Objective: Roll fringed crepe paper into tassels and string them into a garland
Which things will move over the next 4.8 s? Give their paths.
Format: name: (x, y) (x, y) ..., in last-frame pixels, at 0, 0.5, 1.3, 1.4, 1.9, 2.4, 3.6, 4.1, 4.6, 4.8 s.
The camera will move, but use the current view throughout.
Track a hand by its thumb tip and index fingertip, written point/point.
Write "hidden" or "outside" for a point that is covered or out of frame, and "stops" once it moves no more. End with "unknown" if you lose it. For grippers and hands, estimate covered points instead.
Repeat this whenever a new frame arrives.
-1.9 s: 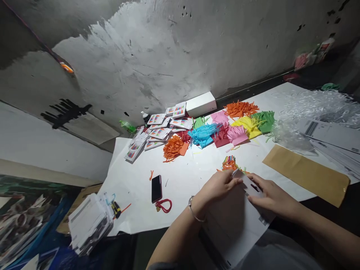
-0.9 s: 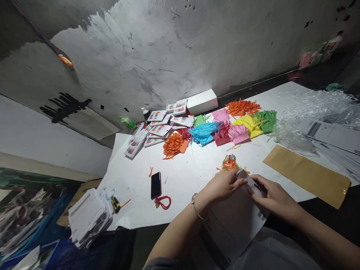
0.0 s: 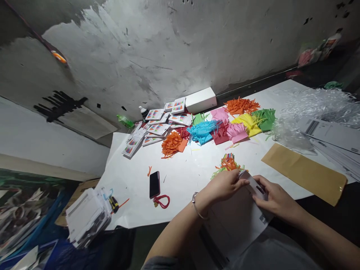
white printed garland package: (235, 219) (234, 219) (235, 219) (236, 219) (236, 219) (238, 222) (235, 221) (236, 223) (237, 226) (238, 226)
left hand: (249, 182)/(241, 184) (252, 183)/(242, 183) (253, 183)/(243, 185) (255, 184)/(243, 186) (256, 186)/(244, 186) (257, 187)/(248, 188) (256, 183)/(242, 187) (259, 186)/(246, 189) (259, 187)/(247, 191) (258, 185)/(244, 189)
right hand: (253, 194)/(249, 188) (255, 195)/(250, 187) (256, 193)/(253, 189) (257, 194)/(254, 192) (258, 196)/(257, 191) (257, 198)/(259, 195) (252, 198)/(243, 191) (255, 199)/(258, 204) (253, 202)/(252, 204) (255, 205)/(252, 204)

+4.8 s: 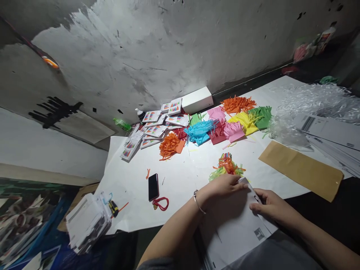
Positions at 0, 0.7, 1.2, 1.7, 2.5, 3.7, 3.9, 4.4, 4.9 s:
white printed garland package: (233, 227) (224, 211) (215, 222) (191, 227) (177, 206) (186, 169) (187, 165) stops
brown kraft paper sheet: (301, 170) (301, 170) (301, 170) (301, 170) (301, 170) (282, 163) (254, 171) (222, 172) (215, 169)
left hand: (252, 186)/(240, 190) (241, 178)/(233, 189) (217, 179)/(218, 190) (184, 189)/(191, 198) (165, 175)/(170, 179) unknown
right hand: (250, 206)/(247, 205) (248, 203)/(261, 215) (244, 209)/(249, 222) (212, 205)/(218, 216) (194, 178)/(196, 185) (284, 147)/(287, 152) (259, 141)/(261, 146) (230, 159)/(235, 149) (226, 163)/(231, 151)

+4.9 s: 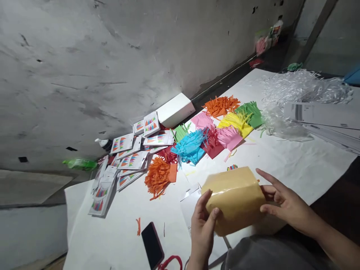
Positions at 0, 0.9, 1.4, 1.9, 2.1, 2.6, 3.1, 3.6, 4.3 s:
brown kraft paper sheet: (233, 200) (246, 221) (240, 216) (241, 231) (241, 226) (239, 225) (240, 234) (252, 227) (257, 227)
left hand: (215, 208)/(208, 192) (218, 220)/(217, 209) (219, 215)/(221, 217) (215, 214)/(217, 222) (217, 216)/(217, 207) (234, 218)/(239, 219) (218, 215)/(224, 221) (220, 210)/(223, 220) (235, 208)/(240, 228)
right hand: (259, 201)/(251, 175) (257, 209)/(251, 198) (258, 202)/(261, 212) (261, 203)/(264, 215) (260, 203)/(261, 213) (247, 222)/(238, 210) (260, 211)/(264, 221) (266, 201)/(271, 211) (247, 211)/(237, 212)

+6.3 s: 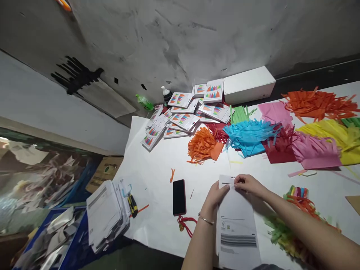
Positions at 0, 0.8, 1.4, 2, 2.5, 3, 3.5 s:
white printed garland package: (237, 224) (288, 264) outside outside (286, 241) (256, 219) (239, 206)
left hand: (229, 185)/(228, 183) (266, 213)/(265, 211) (280, 226)/(276, 216) (280, 224)/(278, 211) (242, 198)/(239, 183) (202, 200)/(208, 182) (257, 220)/(247, 199)
right hand: (232, 184)/(235, 186) (281, 210)/(281, 214) (282, 214)/(288, 193) (293, 215)/(290, 204) (303, 235)/(301, 202) (291, 252)/(278, 242) (270, 220)/(263, 215)

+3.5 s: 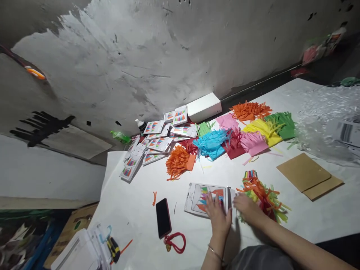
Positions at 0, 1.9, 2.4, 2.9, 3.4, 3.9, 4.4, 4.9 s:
white printed garland package: (208, 201) (253, 223) (265, 232) (237, 192) (232, 208) (238, 219) (243, 221) (244, 221)
multicolored tassel bundle: (262, 197) hidden hidden hidden (238, 196) (241, 201) (245, 208) hidden
left hand: (227, 209)/(217, 194) (220, 228)/(226, 217) (231, 246)/(237, 226) (227, 226)/(229, 209) (235, 225)/(232, 215) (222, 212)/(215, 200) (220, 221)/(221, 209) (224, 202)/(220, 195)

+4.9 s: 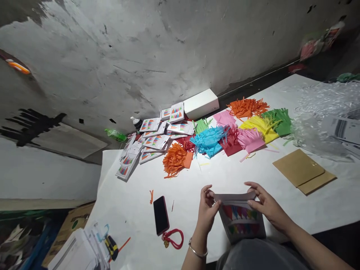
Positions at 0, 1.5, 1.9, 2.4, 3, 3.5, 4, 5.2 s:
white printed garland package: (241, 218) (243, 222) (243, 222) (244, 221) (244, 222) (244, 222) (244, 222) (248, 222)
left hand: (221, 200)/(217, 193) (232, 207)/(234, 200) (231, 206)/(234, 201) (231, 206)/(234, 202) (235, 207)/(235, 202) (235, 206)/(235, 202) (233, 205)/(235, 203) (238, 207)/(226, 188)
right hand: (249, 198)/(248, 192) (247, 204)/(236, 200) (247, 208)/(236, 196) (249, 204)/(237, 197) (240, 206)/(233, 198) (243, 206)/(233, 200) (241, 206)/(233, 200) (246, 208)/(235, 207)

